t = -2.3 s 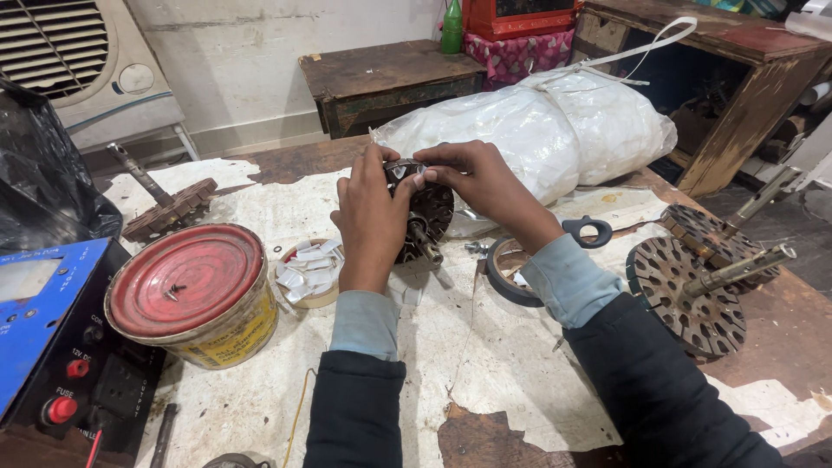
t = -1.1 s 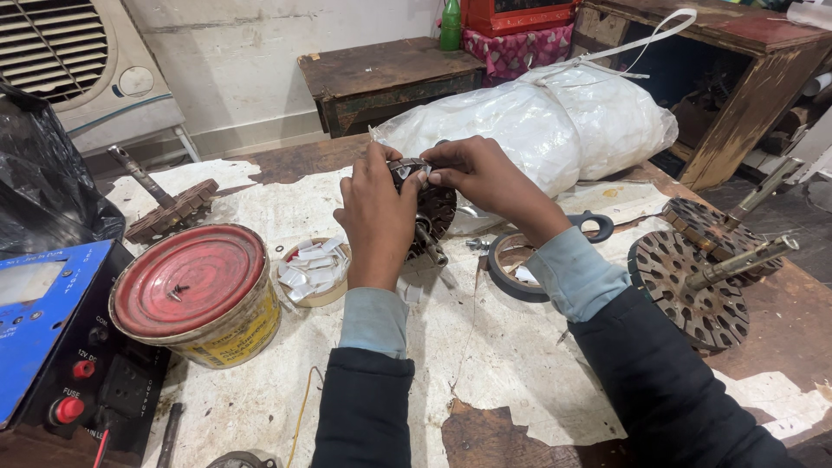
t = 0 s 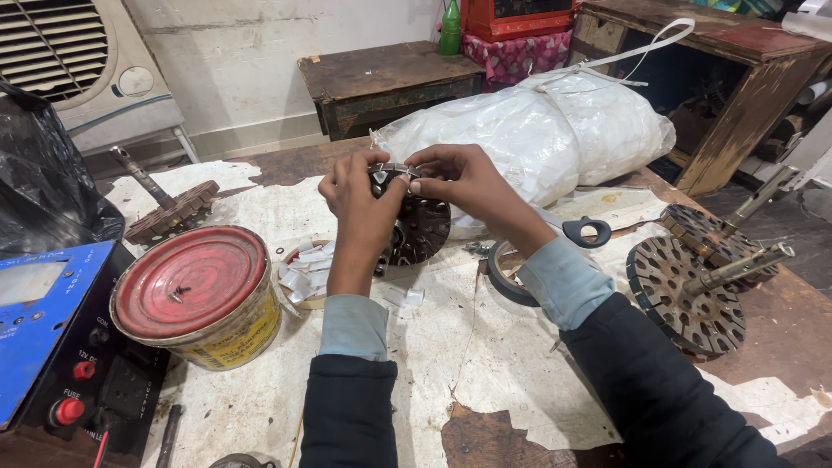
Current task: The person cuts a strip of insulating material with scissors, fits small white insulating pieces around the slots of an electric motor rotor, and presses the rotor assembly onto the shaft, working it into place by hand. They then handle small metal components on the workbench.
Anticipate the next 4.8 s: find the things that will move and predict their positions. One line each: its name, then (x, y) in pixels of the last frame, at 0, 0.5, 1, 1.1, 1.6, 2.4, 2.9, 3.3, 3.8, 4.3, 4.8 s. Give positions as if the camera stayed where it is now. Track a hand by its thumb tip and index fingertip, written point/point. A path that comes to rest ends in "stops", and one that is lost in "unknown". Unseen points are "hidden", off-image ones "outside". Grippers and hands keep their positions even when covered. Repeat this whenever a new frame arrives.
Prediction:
left hand: (405, 181)/(385, 160) (412, 200)/(399, 177) (421, 198)/(407, 178) (419, 200)/(406, 179) (423, 198)/(405, 181) (401, 195)/(402, 179) (400, 174)/(388, 163) (376, 158)/(386, 157) (411, 166)/(388, 131) (403, 178)/(402, 165) (267, 151)/(266, 134)
right hand: (413, 187)/(405, 170) (424, 172)/(416, 180) (431, 175)/(428, 179) (433, 176)/(425, 181) (430, 178)/(428, 184) (428, 183)/(412, 185) (427, 206)/(415, 177) (435, 195)/(425, 175) (447, 169)/(446, 154) (458, 197)/(470, 193) (367, 246)/(344, 237)

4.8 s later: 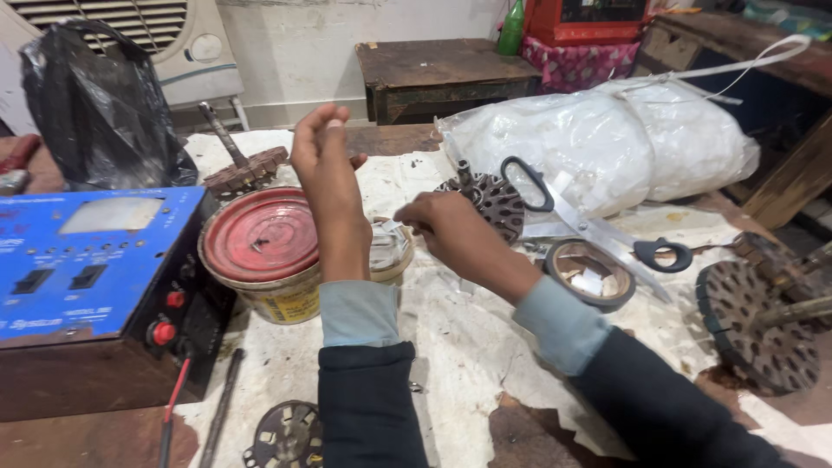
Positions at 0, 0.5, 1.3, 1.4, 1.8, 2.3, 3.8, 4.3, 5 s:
left hand: (337, 125)/(338, 109) (348, 129)/(351, 115) (350, 135)/(354, 123) (347, 136)/(352, 124) (351, 142)/(354, 124) (445, 145)/(442, 161) (430, 157)/(435, 164) (430, 150)/(434, 150) (437, 142)/(446, 151)
right hand: (417, 232)/(397, 220) (392, 243)/(376, 236) (377, 258)/(375, 243) (376, 258)/(374, 243) (384, 242)/(375, 225) (460, 155)/(461, 148) (450, 175)/(440, 148) (452, 158)/(446, 146) (443, 148)/(447, 143)

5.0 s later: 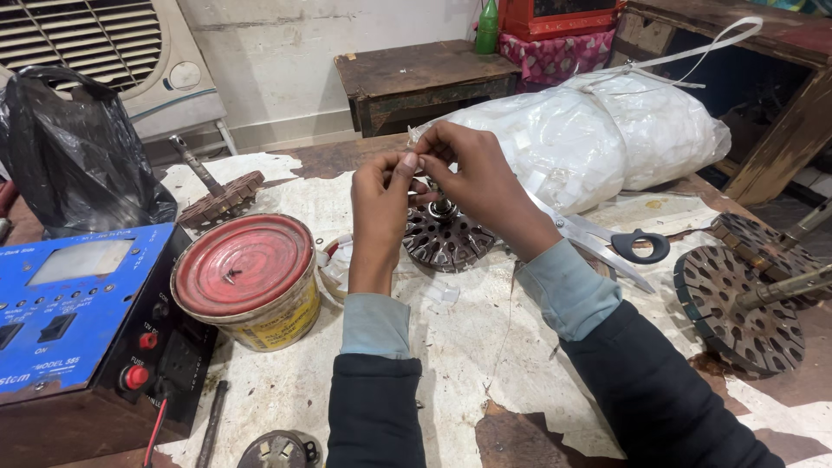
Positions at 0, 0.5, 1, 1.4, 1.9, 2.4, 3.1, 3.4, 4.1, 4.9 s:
small white insulating piece: (416, 161) (404, 163) (406, 167) (412, 169) (412, 168) (423, 148) (421, 155) (426, 158) (474, 182) hidden
left hand: (412, 151)/(423, 158) (393, 155)/(402, 171) (398, 151)/(408, 168) (403, 154)/(413, 169) (404, 152)/(414, 169) (418, 139)/(422, 143) (410, 143)/(418, 155) (412, 138)/(419, 158) (455, 180)/(451, 164) (424, 178)/(410, 200)
right hand: (417, 157)/(421, 151) (404, 184)/(388, 142) (438, 180)/(400, 157) (422, 185)/(414, 160) (419, 179)/(413, 162) (425, 151)/(421, 159) (426, 176)/(412, 140) (424, 172)/(424, 152) (464, 145)/(467, 153) (483, 183)/(496, 179)

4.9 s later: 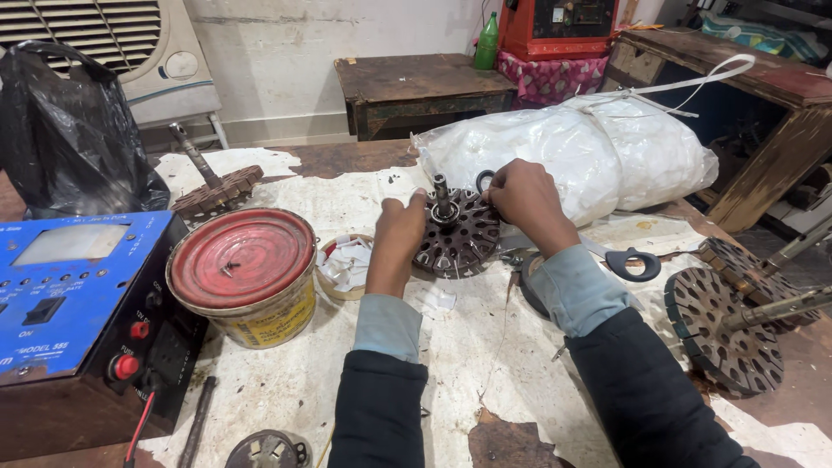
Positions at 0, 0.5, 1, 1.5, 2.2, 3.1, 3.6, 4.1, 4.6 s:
dark slotted motor rotor with shaft: (455, 233) (462, 241) (467, 240) (473, 255) (434, 226) (420, 234) (427, 238) stops
small white insulating piece: hidden hidden (491, 180) (489, 182) (465, 177) (427, 185) (445, 187) stops
left hand: (421, 186)/(406, 207) (430, 185)/(425, 211) (439, 191)/(417, 205) (472, 196)/(437, 209) (435, 187)/(399, 176) (417, 184)/(405, 188) (436, 172)/(417, 191) (430, 171)/(424, 183) (428, 172)/(422, 189)
right hand: (479, 194)/(492, 191) (473, 193)/(488, 193) (474, 170)/(482, 182) (478, 171)/(481, 182) (472, 158)/(471, 167) (436, 189)/(439, 197) (453, 189)/(458, 195) stops

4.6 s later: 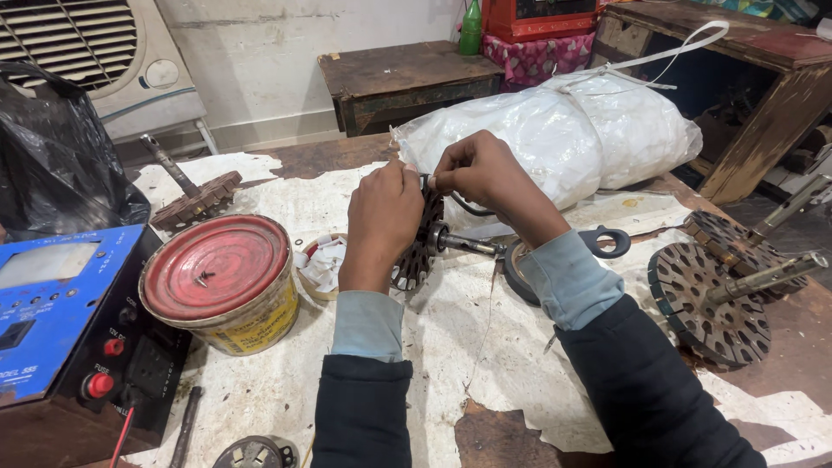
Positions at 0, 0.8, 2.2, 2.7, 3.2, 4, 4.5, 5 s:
small white insulating piece: (428, 181) (430, 180) (409, 178) (409, 178) (421, 177) (414, 171) (409, 166) (409, 174)
left hand: (409, 164)/(406, 182) (409, 163)/(410, 184) (388, 165)/(391, 176) (387, 167)/(391, 183) (399, 163)/(400, 174) (419, 151)/(397, 165) (397, 158)/(378, 168) (406, 171)/(380, 189)
right hand: (438, 185)/(440, 185) (440, 182)/(443, 181) (415, 177)/(418, 170) (417, 181)/(422, 175) (426, 179)/(429, 185) (432, 167)/(435, 174) (407, 177)/(407, 172) (416, 176)/(419, 177)

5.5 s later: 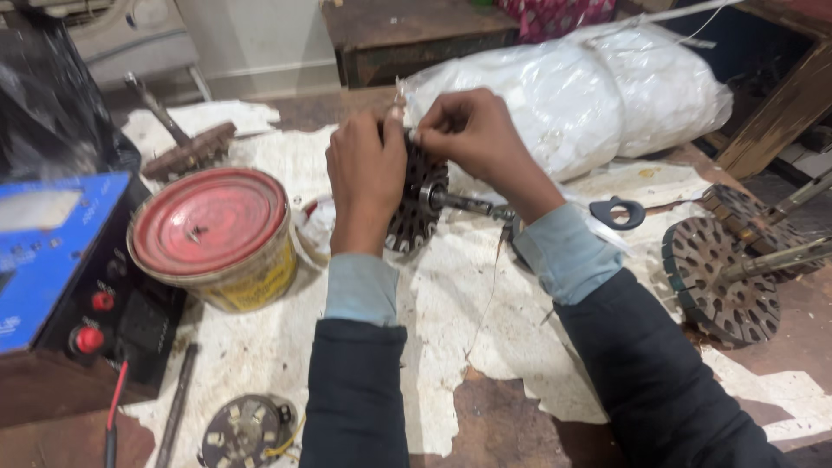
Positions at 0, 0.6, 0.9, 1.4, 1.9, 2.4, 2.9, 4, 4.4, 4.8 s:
dark slotted motor rotor with shaft: (413, 195) (420, 194) (422, 195) (427, 195) stops
small white insulating piece: (415, 135) (426, 137) (428, 139) (432, 142) (431, 139) (430, 137) (429, 134) hidden hidden (441, 134)
left hand: (394, 113)/(390, 125) (412, 124)/(402, 135) (412, 125)/(404, 135) (415, 129)/(408, 138) (426, 120)/(411, 135) (432, 126)/(409, 133) (417, 119)/(406, 135) (433, 117)/(409, 118) (437, 118)/(414, 126) (419, 108)/(417, 140)
right hand: (419, 134)/(425, 136) (433, 142)/(436, 149) (437, 143)/(440, 147) (439, 145)/(442, 146) (438, 140)/(443, 141) (437, 138)/(442, 141) (437, 138)/(438, 143) (440, 128)/(445, 137) (438, 132)/(446, 136) (445, 139)/(449, 135)

